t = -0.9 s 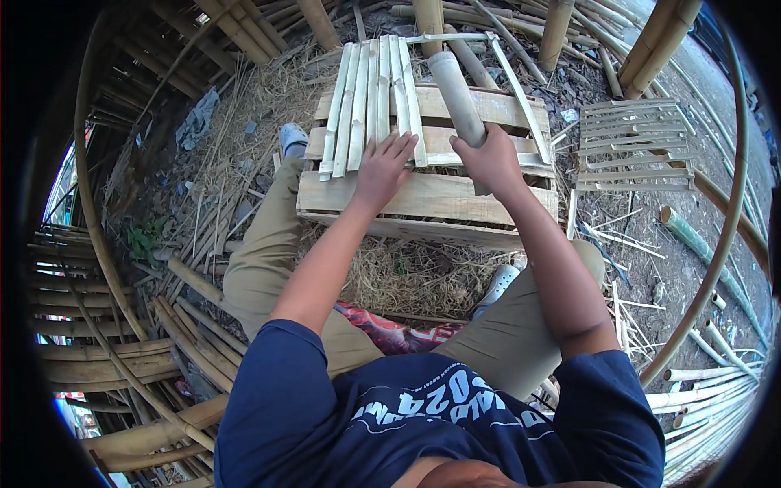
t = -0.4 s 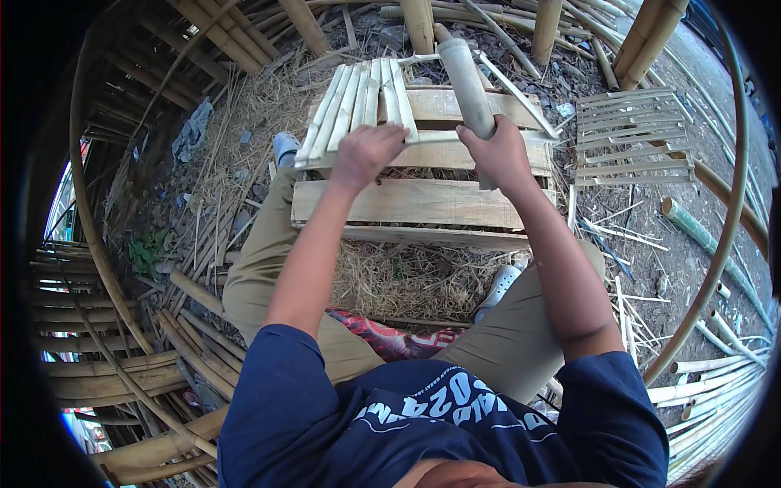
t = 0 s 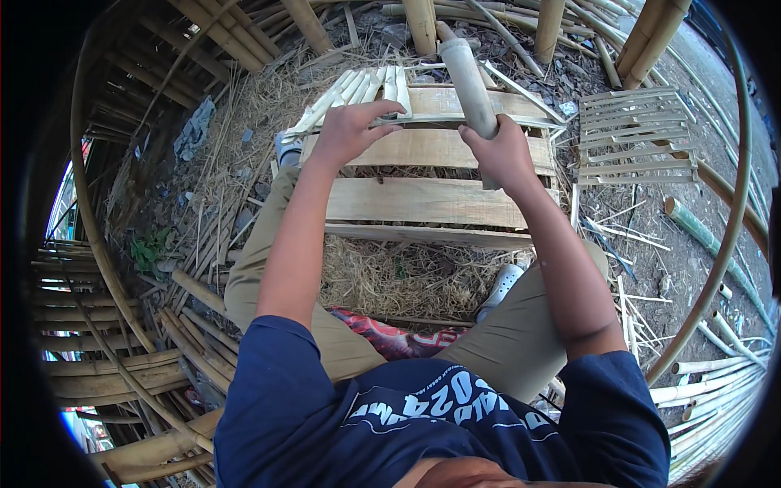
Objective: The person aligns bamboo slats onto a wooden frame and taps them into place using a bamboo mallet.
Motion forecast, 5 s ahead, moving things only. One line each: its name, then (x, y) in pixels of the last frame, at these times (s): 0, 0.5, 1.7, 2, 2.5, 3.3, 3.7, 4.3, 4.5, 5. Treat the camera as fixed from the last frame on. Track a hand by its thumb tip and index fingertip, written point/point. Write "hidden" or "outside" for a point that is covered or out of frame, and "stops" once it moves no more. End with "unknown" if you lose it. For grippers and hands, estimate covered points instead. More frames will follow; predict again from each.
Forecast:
thick bamboo tube mallet: (473, 104) (473, 106) (461, 129) (456, 131) (445, 162) (443, 191) (456, 183) stops
bamboo frame with slats: (409, 95) (410, 96) (406, 105) (403, 105) (407, 104) (404, 105) (406, 114) (405, 106) stops
left hand: (397, 131)/(400, 110) (400, 133)/(402, 113) (399, 180)/(404, 167) (400, 180)/(403, 169) (402, 137)/(408, 112) (400, 126)/(413, 113) (401, 125)/(414, 114) (406, 114)/(408, 104) stops
right hand: (462, 130)/(484, 132) (461, 133)/(483, 135) (456, 159)/(481, 151) (452, 162)/(478, 155) (457, 197)/(477, 181) (462, 219)/(475, 198) (471, 222)/(486, 205) (465, 220)/(481, 204) (461, 219)/(479, 203) (465, 221)/(485, 208)

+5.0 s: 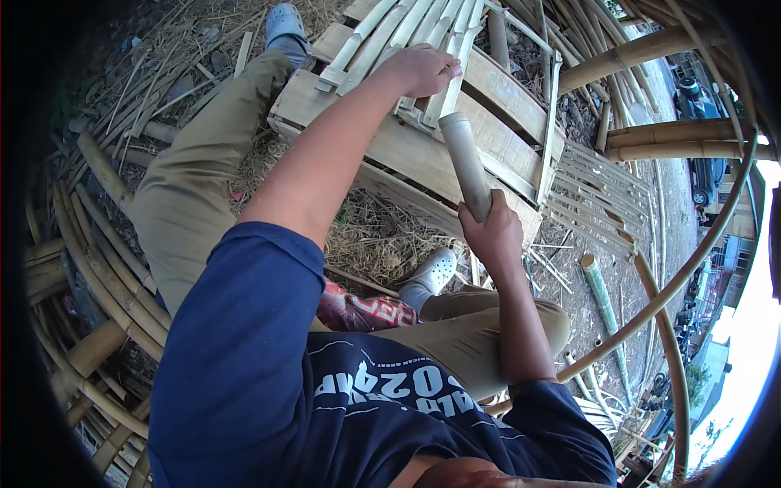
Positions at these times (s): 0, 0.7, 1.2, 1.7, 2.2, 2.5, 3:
thick bamboo tube mallet: (467, 168) (469, 170) (469, 171) (532, 151) (574, 155) (581, 152) (520, 156)
bamboo frame with slats: (461, 61) (463, 61) (471, 61) (468, 70) (500, 76) (512, 76) (499, 59)
left hand: (457, 71)/(455, 63) (458, 69)/(454, 66) (460, 70)/(456, 69) (425, 137)/(452, 106) (446, 101)/(460, 83) (458, 79)/(468, 57) (457, 77)/(470, 52)
right hand: (465, 205)/(487, 202) (470, 206)/(490, 203) (473, 203)/(495, 198) (513, 173)/(524, 182) (554, 170)/(554, 177) (559, 163)/(559, 168) (524, 201)/(504, 172)

